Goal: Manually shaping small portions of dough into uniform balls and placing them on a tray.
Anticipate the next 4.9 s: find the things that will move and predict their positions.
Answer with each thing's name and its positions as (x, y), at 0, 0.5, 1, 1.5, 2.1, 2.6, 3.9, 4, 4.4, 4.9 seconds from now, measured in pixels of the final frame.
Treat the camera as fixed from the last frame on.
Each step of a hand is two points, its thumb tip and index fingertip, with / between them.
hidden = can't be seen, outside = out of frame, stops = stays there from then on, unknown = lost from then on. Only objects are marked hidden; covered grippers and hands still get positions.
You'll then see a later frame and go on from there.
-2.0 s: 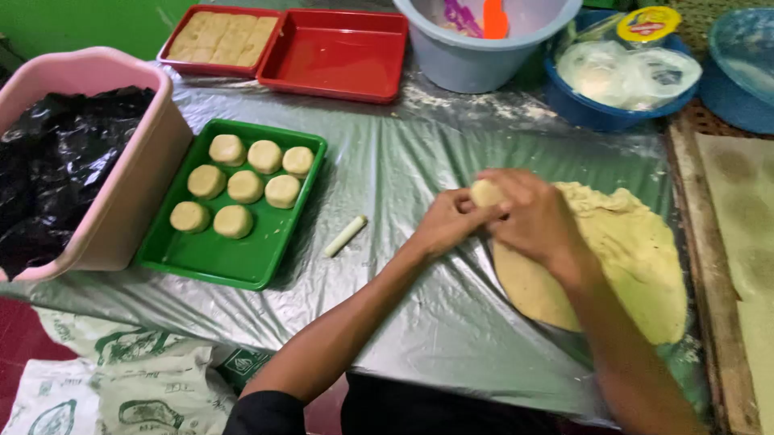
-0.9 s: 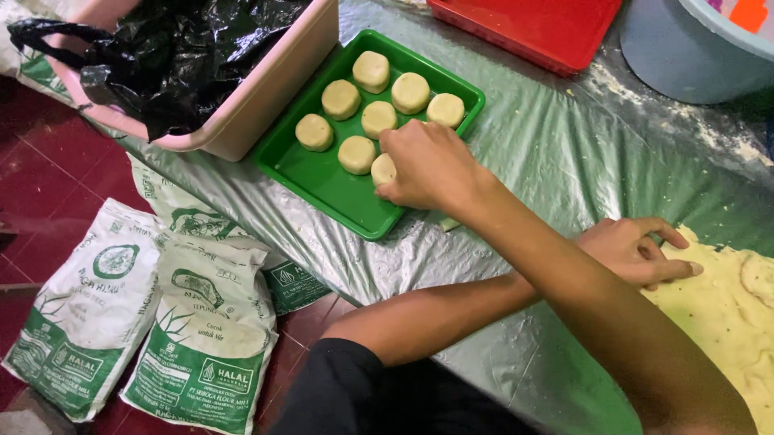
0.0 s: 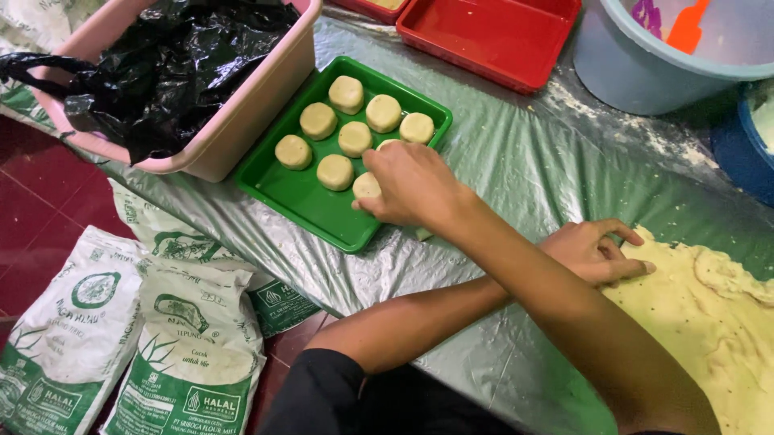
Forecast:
pale dough round: (368, 187) (380, 170) stops
pale dough ball: hidden hidden hidden hidden hidden outside (698, 228) (706, 232) (698, 233) (688, 189)
left hand: (643, 273)/(633, 251) (634, 264)/(631, 254) (647, 219)/(654, 217) (754, 200)/(738, 199) outside/(755, 194) (764, 212)/(743, 200) (747, 202)/(748, 207) (759, 192)/(738, 227) (731, 174)/(704, 236) (766, 203)/(700, 153)
right hand: (361, 200)/(384, 174) (664, 204)/(664, 182) outside/(768, 238) (699, 225)/(712, 218) (728, 208)/(724, 228) outside outside outside outside (711, 243)/(714, 238)

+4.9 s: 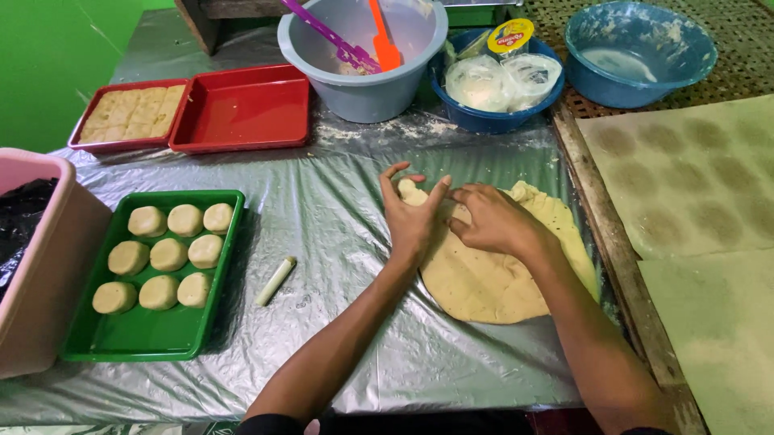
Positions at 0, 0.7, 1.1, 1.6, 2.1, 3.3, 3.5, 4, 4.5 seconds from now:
pale dough ball: (412, 193) (426, 198) (426, 199) (428, 209) (426, 206) (472, 198) (481, 197) (436, 204) (443, 205)
left hand: (453, 182)/(407, 165) (455, 189)/(448, 198) (453, 192)/(446, 198) (419, 165)/(443, 181) (448, 177)/(452, 176) (404, 176)/(462, 178) (409, 177)/(465, 178) (454, 180)/(468, 185) (476, 189)/(462, 217)
right hand: (453, 220)/(459, 213) (457, 213)/(459, 215) (459, 202)/(456, 189) (467, 174)/(469, 152) (446, 204)/(438, 167) (453, 162)/(463, 202) (456, 164)/(458, 216) (439, 194)/(417, 171) (496, 153)/(467, 153)

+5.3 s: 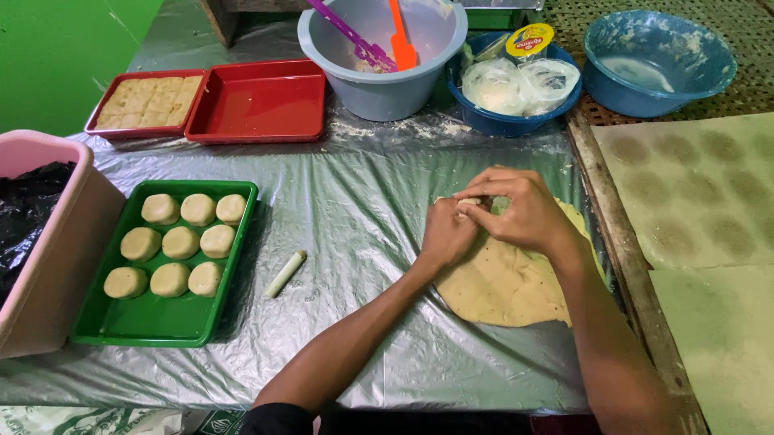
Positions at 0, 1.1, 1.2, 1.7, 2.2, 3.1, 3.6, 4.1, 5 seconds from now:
pale dough ball: (467, 207) (463, 207) (463, 207) (471, 216) (465, 212) (457, 187) (453, 195) (450, 203) hidden
left hand: (483, 204)/(476, 221) (490, 208)/(477, 229) (484, 208)/(483, 233) (473, 194)/(476, 231) (472, 203)/(479, 228) (424, 154)/(474, 159) (437, 174)/(486, 175) (472, 184)/(487, 189) (411, 155)/(478, 159)
right hand: (466, 209)/(464, 202) (494, 182)/(498, 167) (488, 197)/(490, 186) (485, 193)/(487, 190) (492, 212)/(492, 206) (459, 185)/(449, 162) (500, 151)/(492, 206) (464, 182)/(451, 150) (440, 189)/(436, 171)

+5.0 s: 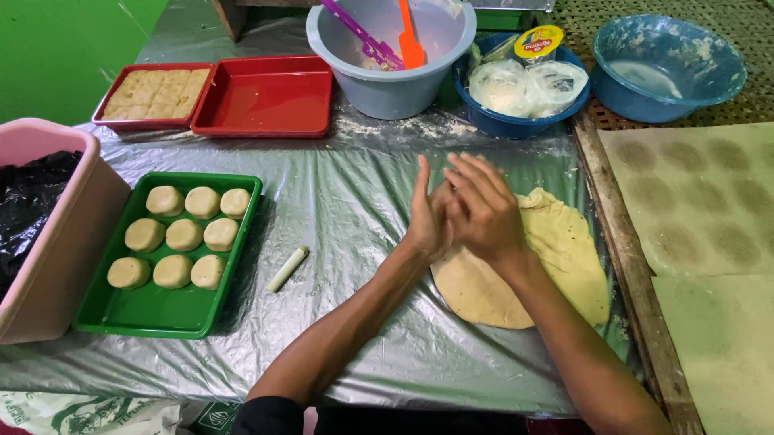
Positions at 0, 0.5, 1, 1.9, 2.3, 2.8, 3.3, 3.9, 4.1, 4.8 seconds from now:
pale dough ball: hidden hidden hidden hidden hidden (473, 213) (461, 211) (446, 208) (492, 211) (480, 214)
left hand: (421, 153)/(489, 159) (427, 159)/(483, 153) (480, 191)/(484, 214) (440, 155)/(487, 162) (455, 165)/(480, 192) (452, 162)/(505, 160) (463, 176)/(476, 158) (446, 188)/(414, 134) (511, 261)/(476, 166) (499, 256)/(458, 152)
right hand: (449, 188)/(446, 171) (450, 194)/(451, 217) (467, 187)/(479, 147) (447, 185)/(450, 173) (496, 161)/(483, 198) (483, 184)/(486, 127) (474, 241)/(473, 128) (459, 209)/(439, 148) (537, 152)/(518, 114) (487, 207)/(492, 122)

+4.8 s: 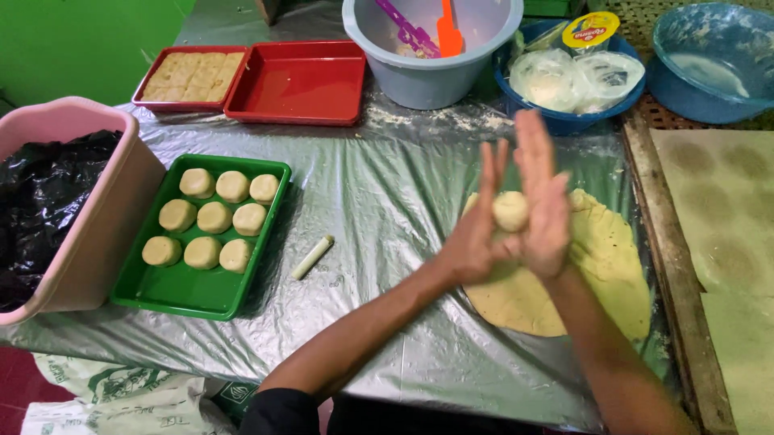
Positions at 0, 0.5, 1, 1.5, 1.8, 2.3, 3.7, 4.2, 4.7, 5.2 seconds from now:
pale dough ball: (510, 210) (451, 201) (481, 200) (514, 200) (510, 207) (454, 193) (470, 214) (473, 207) (475, 211) (475, 214)
left hand: (528, 256)/(489, 143) (427, 161)/(401, 111) (512, 193)/(489, 125) (533, 237)/(499, 145) (529, 247)/(505, 147) (442, 134)/(449, 143) (481, 207)/(448, 169) (486, 218)/(450, 168) (484, 210)/(450, 166) (489, 224)/(449, 159)
right hand: (519, 204)/(529, 112) (471, 204)/(447, 162) (515, 168)/(476, 154) (581, 164)/(555, 98) (498, 228)/(528, 160) (444, 215)/(452, 167) (445, 230)/(444, 196) (447, 222)/(445, 192) (445, 227)/(450, 206) (445, 226)/(450, 208)

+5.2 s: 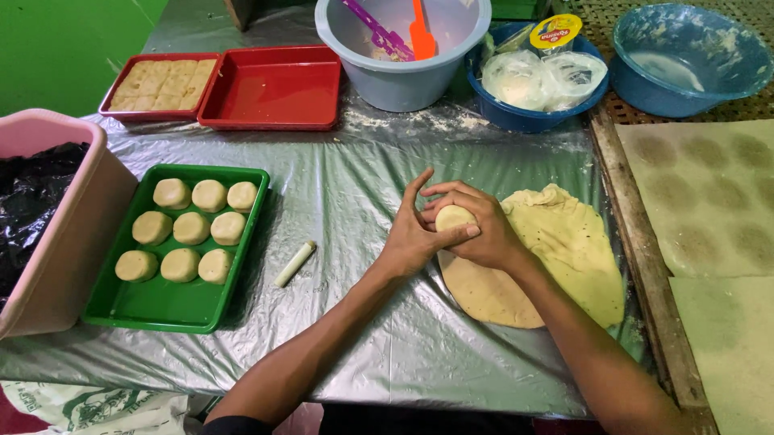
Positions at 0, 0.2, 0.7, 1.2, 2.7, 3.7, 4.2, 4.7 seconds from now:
pale dough ball: (455, 222) (457, 216) (442, 211) (444, 205) (444, 216) (439, 204) stops
left hand: (469, 231)/(428, 170) (466, 227)/(434, 184) (459, 223)/(425, 170) (456, 219)/(422, 171) (454, 219)/(427, 170) (451, 214)/(420, 169) (447, 205)/(419, 170) (449, 212)/(414, 169)
right hand: (427, 235)/(430, 218) (428, 231)/(434, 212) (434, 228)/(432, 197) (433, 230)/(427, 189) (426, 237)/(430, 195) (433, 225)/(431, 187) (432, 218)/(435, 181) (433, 224)/(431, 184)

